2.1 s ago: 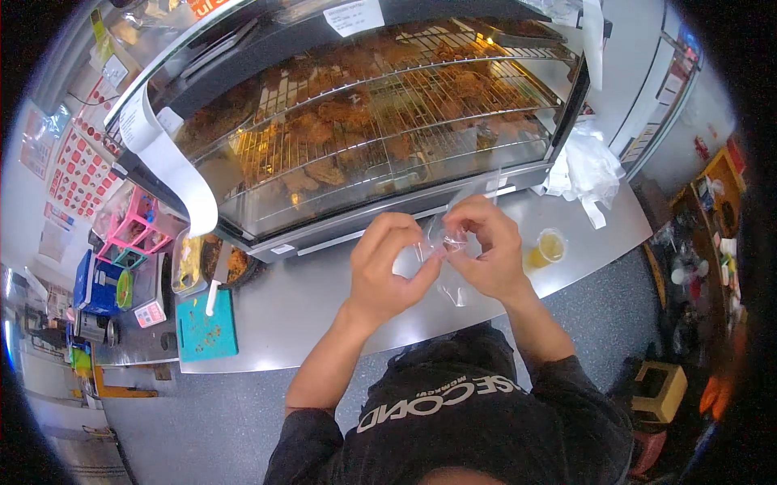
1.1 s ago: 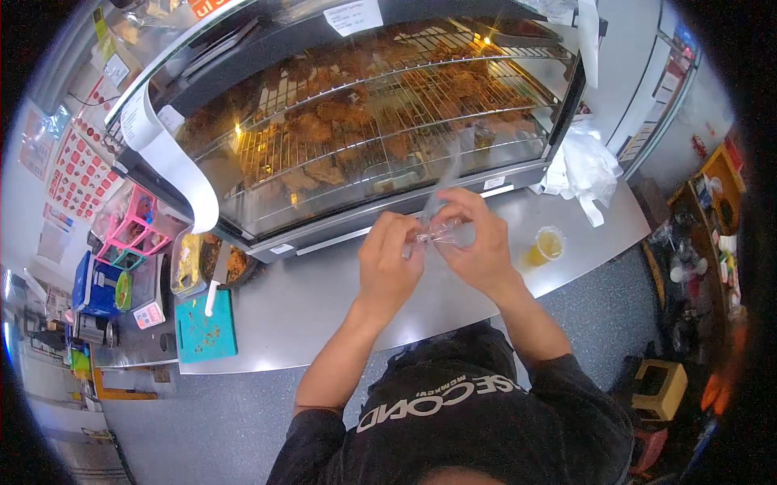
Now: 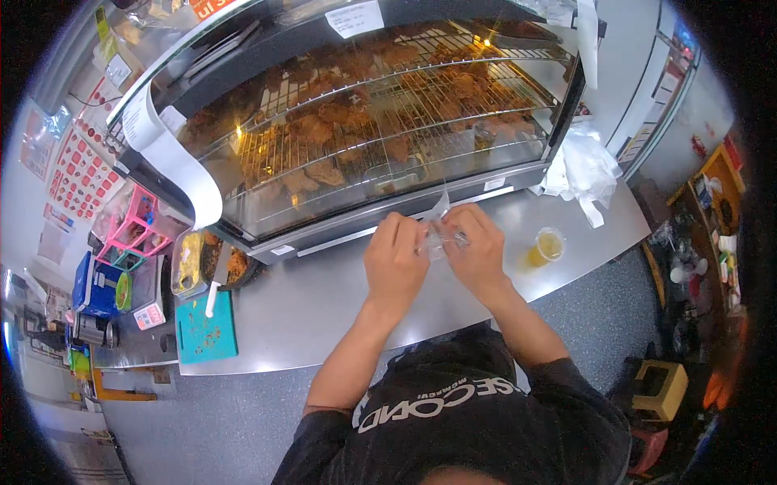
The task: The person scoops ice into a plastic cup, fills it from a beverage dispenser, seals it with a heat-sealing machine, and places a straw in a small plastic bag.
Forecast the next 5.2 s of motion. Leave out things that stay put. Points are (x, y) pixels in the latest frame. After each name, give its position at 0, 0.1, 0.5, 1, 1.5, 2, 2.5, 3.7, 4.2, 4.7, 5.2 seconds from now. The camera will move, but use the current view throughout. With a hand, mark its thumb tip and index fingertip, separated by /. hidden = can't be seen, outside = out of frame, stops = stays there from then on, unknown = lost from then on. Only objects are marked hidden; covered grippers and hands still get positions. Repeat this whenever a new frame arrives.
clear plastic bag: (437, 235) (436, 236) (435, 235) (427, 243) (419, 239) (440, 247) (431, 279) (434, 288) (427, 294) (444, 296) (448, 297)
left hand: (421, 229)/(415, 235) (419, 231)/(414, 235) (402, 237)/(404, 235) (414, 228)/(407, 237) (394, 230)/(388, 222) (415, 276)/(415, 254) (417, 272)/(402, 257) (422, 250)/(425, 221) (405, 236)/(401, 211) (422, 226)/(410, 212) (433, 218)/(430, 197)
right hand: (443, 226)/(449, 224) (444, 223)/(452, 222) (458, 228)/(458, 213) (439, 232)/(437, 218) (439, 232)/(437, 195) (464, 228)/(438, 177) (431, 253)/(418, 232) (430, 256)/(433, 257) (446, 258)/(425, 198) (469, 244)/(458, 216) (477, 232)/(468, 219)

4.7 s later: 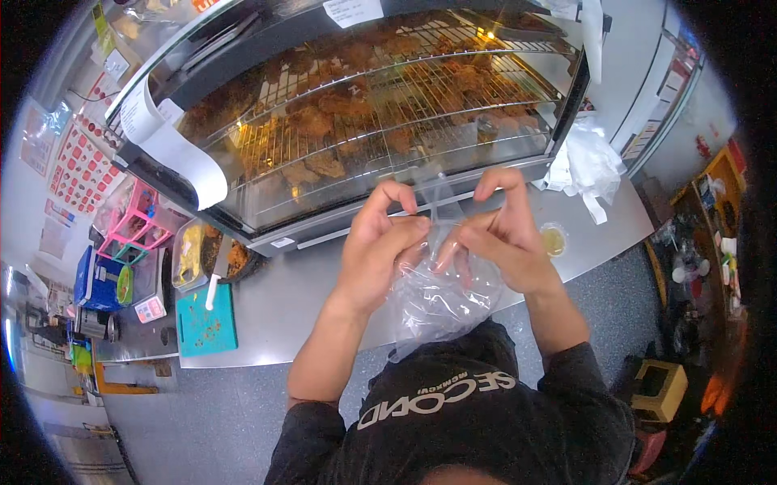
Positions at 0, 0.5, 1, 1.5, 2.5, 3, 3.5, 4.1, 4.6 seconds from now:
clear plastic bag: (442, 291) (447, 292) (448, 299) (454, 312) (444, 274) (442, 269) (465, 287) (466, 291) (443, 291)
left hand: (420, 219)/(408, 205) (432, 211)/(429, 190) (435, 224)/(442, 259) (427, 223)/(432, 266) (398, 219)/(406, 248) (362, 214)/(370, 242) (427, 318)/(438, 303) (405, 286)/(423, 260) (406, 285)/(421, 270)
right hand: (468, 238)/(457, 209) (476, 226)/(468, 212) (456, 255)/(444, 223) (466, 247)/(454, 245) (471, 253)/(473, 258) (515, 262)/(513, 248) (507, 222)/(492, 224) (519, 284)/(497, 283) (465, 295)/(460, 292)

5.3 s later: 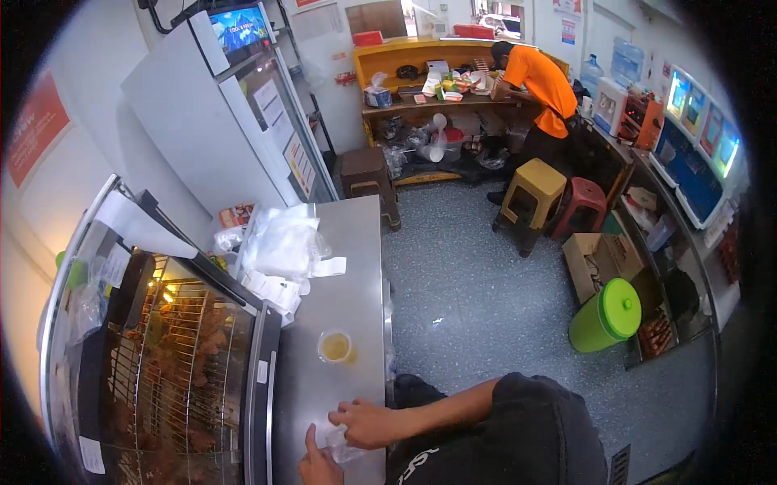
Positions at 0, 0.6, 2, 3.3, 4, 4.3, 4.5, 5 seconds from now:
clear plastic bag: (339, 444) (329, 458) (321, 484) (320, 450) (323, 460) (315, 463) (314, 460) (309, 467)
sealed plastic cup of yellow drink: (336, 348) (336, 348) (313, 439) (317, 440) (326, 458) stops
left hand: (324, 456)/(312, 432) (327, 465)/(321, 463) outside/(296, 481) (300, 464)/(278, 456) (306, 476)/(291, 467) (304, 484)/(284, 474) outside/(301, 476) outside/(295, 478)
right hand: (353, 444)/(349, 435) (343, 450)/(315, 438) (332, 452)/(301, 421) (324, 444)/(292, 419) (322, 441)/(299, 433) (322, 434)/(314, 435) (313, 426)/(305, 428) (319, 452)/(293, 451)

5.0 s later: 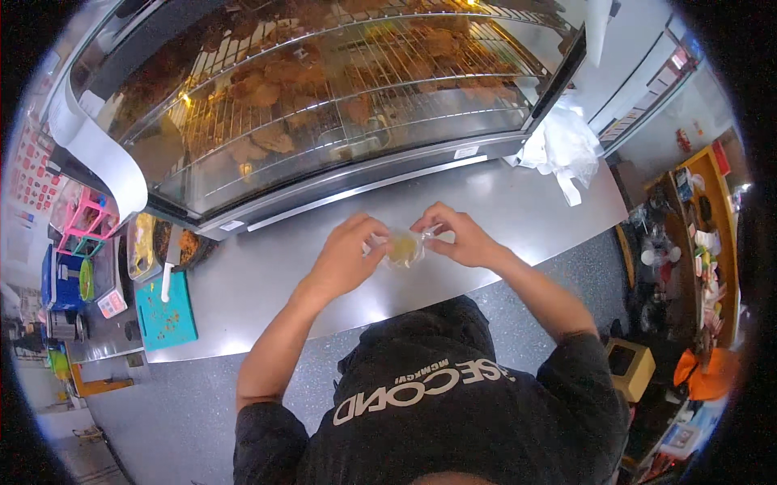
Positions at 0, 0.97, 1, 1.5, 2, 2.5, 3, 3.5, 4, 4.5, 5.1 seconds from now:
clear plastic bag: (404, 246) (391, 245) (392, 244) (385, 260) (396, 242) (390, 239) (381, 256) (363, 248) (374, 253) hidden hidden
left hand: (376, 254)/(379, 235) (372, 224)/(379, 221) (375, 224)/(381, 220) (380, 232)/(392, 220) (389, 236)/(389, 237) (382, 232)/(383, 231) (370, 231)/(370, 232) (343, 220)/(340, 222) (363, 234)/(362, 230) (349, 238)/(349, 233) (359, 234)/(362, 233)
right hand: (429, 252)/(416, 222) (406, 213)/(400, 205) (404, 214)/(398, 206) (395, 237)/(389, 240) (394, 223)/(391, 220) (390, 236)/(387, 216) (383, 254)/(379, 240) (365, 253)/(367, 250) (388, 237)/(386, 240) (346, 244)/(351, 233) (349, 246)/(350, 244)

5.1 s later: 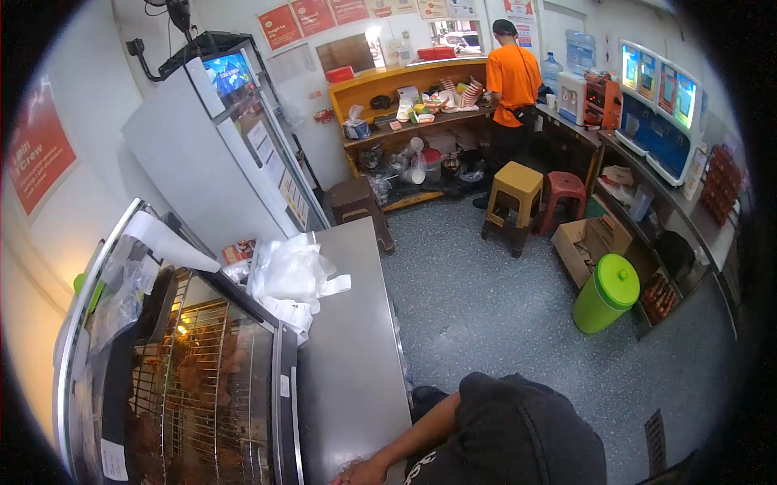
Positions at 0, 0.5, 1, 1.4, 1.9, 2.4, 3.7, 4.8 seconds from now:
clear plastic bag: hidden outside outside outside (351, 484) outside outside hidden
left hand: (336, 484)/(338, 480) outside outside outside outside outside outside (436, 122)/(433, 129)
right hand: outside (338, 483)/(330, 476) outside/(351, 484) outside (363, 475)/(360, 472) (373, 478)/(347, 466) (464, 433)/(457, 454) unknown

